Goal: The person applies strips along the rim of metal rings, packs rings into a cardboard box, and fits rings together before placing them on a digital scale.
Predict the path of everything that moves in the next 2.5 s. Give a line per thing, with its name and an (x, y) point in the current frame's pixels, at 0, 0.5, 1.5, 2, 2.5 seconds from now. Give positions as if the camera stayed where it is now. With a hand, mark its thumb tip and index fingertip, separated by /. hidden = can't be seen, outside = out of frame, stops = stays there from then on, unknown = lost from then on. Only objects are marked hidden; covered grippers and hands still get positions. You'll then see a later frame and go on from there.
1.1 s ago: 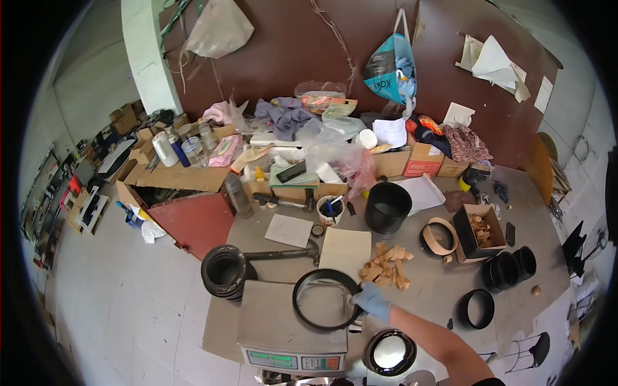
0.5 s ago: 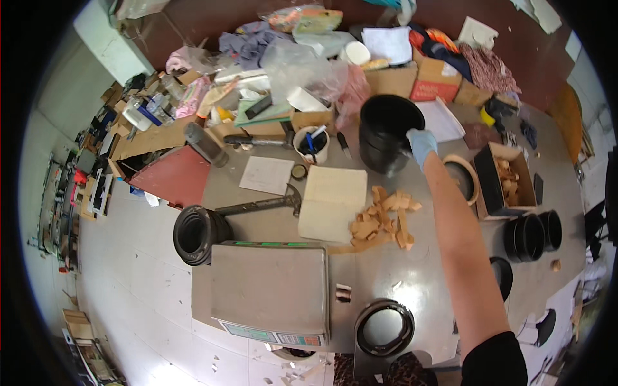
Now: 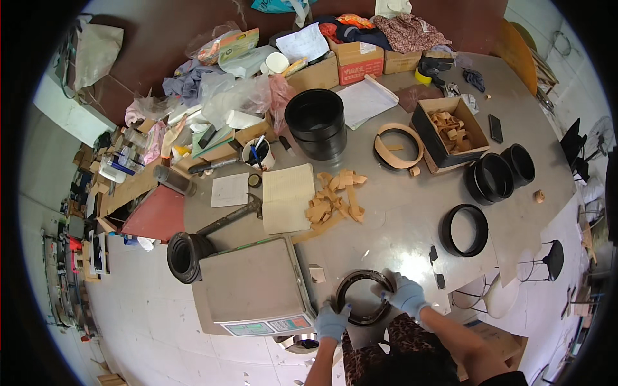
dark glossy thin metal ring: (365, 297) (365, 296) (259, 286) (252, 283) (246, 285)
left hand: (348, 306)/(330, 304) (343, 302)/(335, 307) (245, 298)/(243, 304) (233, 288)/(231, 301) (217, 298)/(224, 312)
right hand: (385, 291)/(396, 276) (385, 288)/(389, 282) (278, 268)/(280, 261) (266, 264)/(275, 249) (276, 265)/(284, 255)

